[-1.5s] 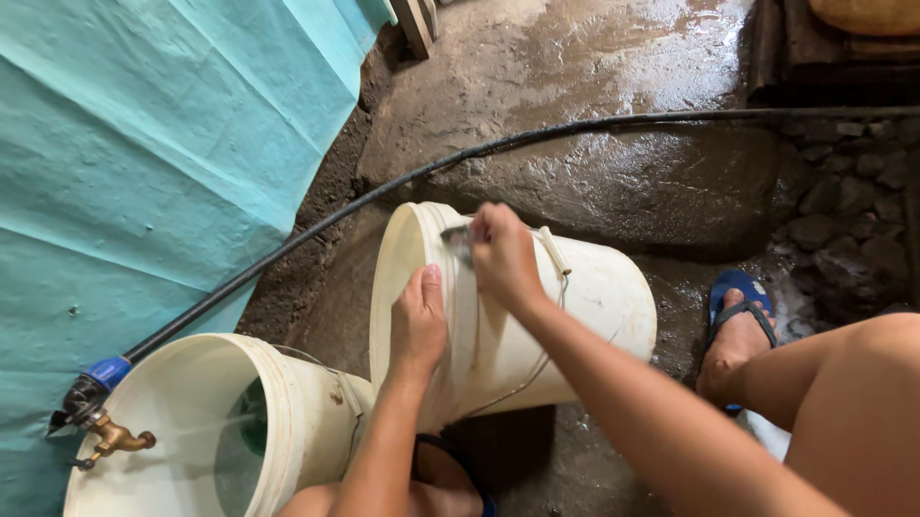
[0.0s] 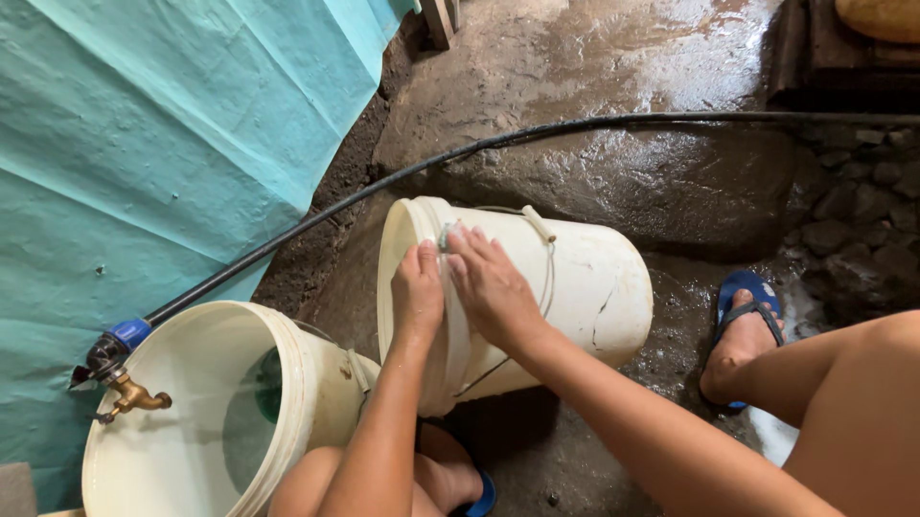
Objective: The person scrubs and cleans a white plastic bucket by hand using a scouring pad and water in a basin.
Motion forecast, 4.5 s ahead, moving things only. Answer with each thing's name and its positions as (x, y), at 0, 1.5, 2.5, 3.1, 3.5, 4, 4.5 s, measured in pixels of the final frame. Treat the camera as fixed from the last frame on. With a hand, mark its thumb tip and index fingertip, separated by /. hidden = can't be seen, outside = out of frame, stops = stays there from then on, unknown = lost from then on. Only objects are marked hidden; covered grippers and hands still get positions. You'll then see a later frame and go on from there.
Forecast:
white plastic bucket with wire handle: (520, 302) (487, 321) (516, 342) (531, 325) (520, 342) (429, 305) (436, 327)
small green scouring pad: (448, 238) (499, 285) (563, 329) (532, 360) (615, 330) (544, 306) (540, 316)
left hand: (428, 243)/(434, 255) (456, 271)/(464, 260) (531, 355)/(503, 318) (539, 393)/(527, 330) (542, 392)/(523, 339) (490, 380)/(486, 329) (518, 369)/(476, 335)
right hand: (455, 263)/(453, 233) (534, 317)/(503, 276) (568, 338)/(557, 320) (564, 381)/(545, 352) (625, 330)/(609, 317) (553, 309)/(541, 295) (543, 314)/(539, 303)

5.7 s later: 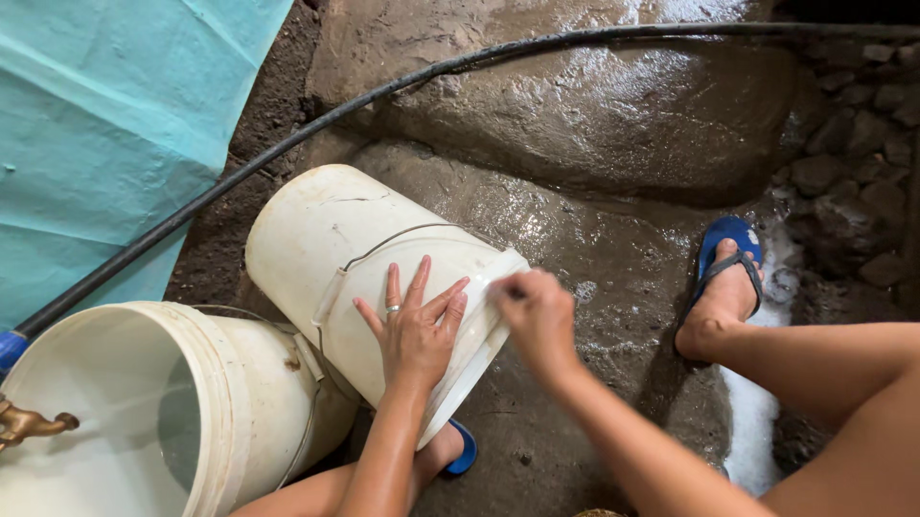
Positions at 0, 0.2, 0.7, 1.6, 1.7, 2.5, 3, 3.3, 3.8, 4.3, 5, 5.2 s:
small green scouring pad: (506, 290) (529, 261) (518, 278) (529, 252) (531, 254) hidden hidden hidden hidden (553, 292) (511, 328) (539, 279)
right hand: (496, 293)/(497, 290) (525, 256)/(525, 254) (510, 279)/(514, 280) (528, 252)/(530, 248) (535, 257)/(534, 254) (520, 278)/(521, 275) (534, 260)/(530, 262) (501, 327)/(496, 322) (520, 294)/(517, 291) (550, 287)/(547, 275) (496, 329)/(496, 324) (525, 285)/(526, 280)

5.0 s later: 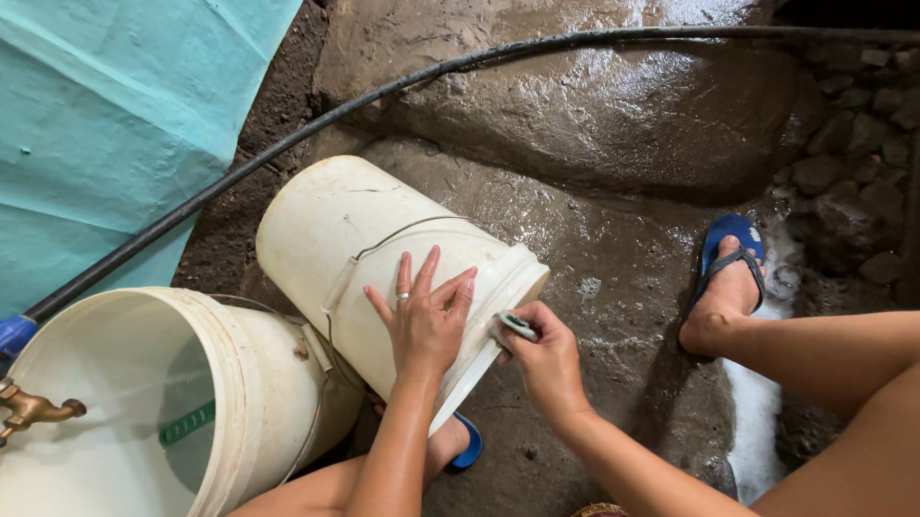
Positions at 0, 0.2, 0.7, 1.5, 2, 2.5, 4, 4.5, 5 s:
white plastic bucket with wire handle: (394, 280) (391, 285) (389, 286) (391, 292) (383, 296) (383, 291) stops
small green scouring pad: (517, 326) (545, 278) (546, 281) (486, 355) (536, 283) (543, 269) (542, 279) (542, 275) (520, 319)
right hand: (503, 327)/(503, 323) (531, 284)/(533, 279) (531, 281)/(533, 282) (483, 344)/(496, 348) (519, 284)/(529, 288) (547, 276)/(543, 269) (544, 272)/(535, 268) (548, 275)/(534, 259) (531, 322)/(514, 300)

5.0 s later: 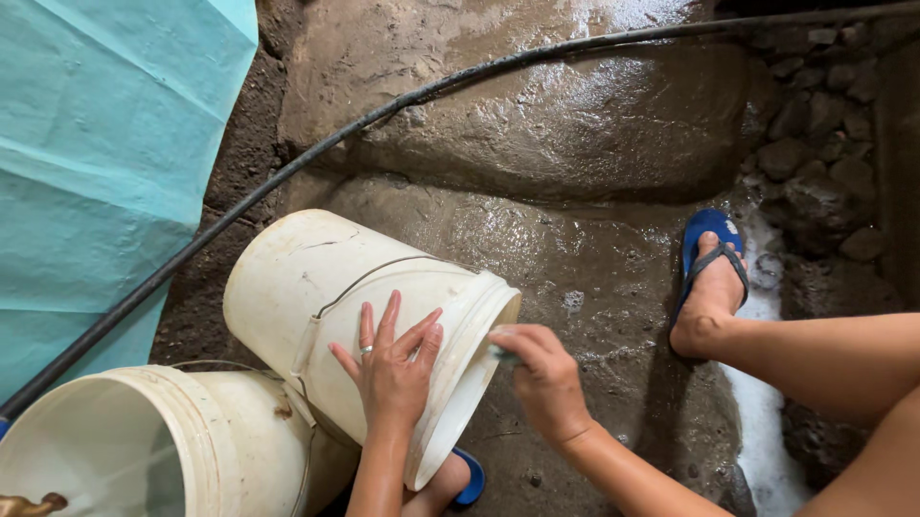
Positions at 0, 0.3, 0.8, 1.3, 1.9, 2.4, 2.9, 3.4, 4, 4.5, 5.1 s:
white plastic bucket with wire handle: (365, 333) (365, 337) (362, 365) (352, 353) (347, 358) (343, 361) (342, 355) (331, 353) (334, 340) (343, 337) (345, 338)
small green scouring pad: (503, 352) (443, 337) (436, 328) (436, 323) (431, 321) (429, 320) (430, 311) (401, 357) hidden hidden (472, 307)
left hand: (440, 331)/(439, 317) (432, 330)/(432, 318) (81, 416)/(75, 399) outside/(17, 509) outside (5, 504)/(11, 511) outside (358, 353)/(348, 339) (351, 387)/(344, 344) (343, 399)/(338, 354) (349, 395)/(351, 370)
right hand: (514, 353)/(494, 334) (458, 345)/(437, 317) (443, 340)/(429, 322) (441, 330)/(427, 313) (435, 327)/(423, 313) (433, 330)/(419, 315) (437, 320)/(421, 303) (411, 380)/(390, 361) (410, 325)/(405, 320) (425, 321)/(409, 327) (467, 304)/(472, 295)

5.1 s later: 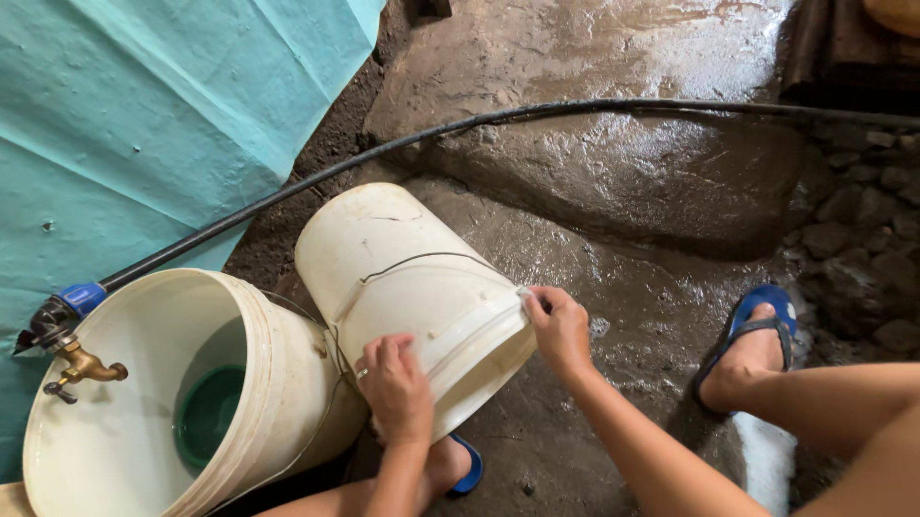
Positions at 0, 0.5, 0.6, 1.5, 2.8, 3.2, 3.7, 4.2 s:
white plastic bucket with wire handle: (411, 302) (427, 303) (427, 301) (429, 293) (419, 296) (430, 296) (445, 302) (463, 280)
small green scouring pad: (529, 299) (475, 341) (461, 351) hidden (521, 316) (455, 354) (571, 324) (560, 335)
left hand: (406, 353)/(410, 331) (449, 331)/(440, 357) (446, 329)/(437, 355) (443, 330)/(434, 354) (438, 327)/(429, 354) (442, 326)/(433, 347) (420, 339)/(410, 361) (434, 321)/(419, 339)
right hand: (527, 294)/(531, 288) (486, 345)/(485, 332) (464, 363)/(466, 351) (482, 337)/(482, 333) (514, 313)/(517, 314) (463, 359)/(462, 352) (569, 314)/(559, 312) (555, 338)/(553, 329)

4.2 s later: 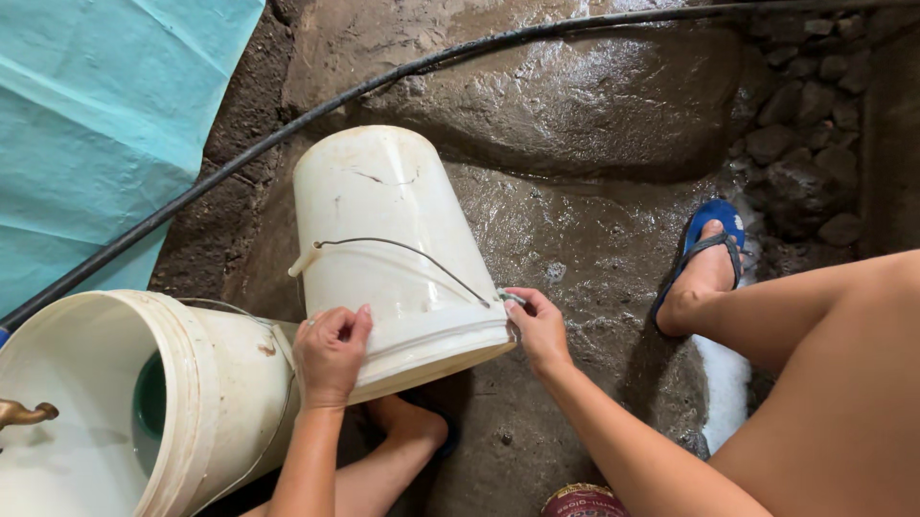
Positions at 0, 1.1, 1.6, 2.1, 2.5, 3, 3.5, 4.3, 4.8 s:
white plastic bucket with wire handle: (395, 261) (380, 268) (386, 263) (384, 258) (380, 261) (392, 256) (419, 256) (397, 255) (380, 251)
small green scouring pad: (512, 299) (490, 320) (478, 338) (487, 332) (492, 333) (488, 329) (462, 353) (389, 314) (390, 313)
left hand: (370, 311)/(358, 333) (416, 304)/(391, 288) (414, 300)/(406, 309) (408, 299)/(402, 315) (410, 299)/(405, 312) (400, 314)/(302, 355) (321, 324)/(297, 299) (309, 312)/(289, 289) (292, 298)/(274, 275)
right hand: (507, 303)/(505, 293) (484, 323)/(481, 309) (473, 334)/(467, 319) (477, 338)/(474, 325) (479, 328)/(478, 318) (482, 332)/(485, 327) (451, 358)/(448, 354) (377, 325)/(384, 316) (379, 320)/(384, 314)

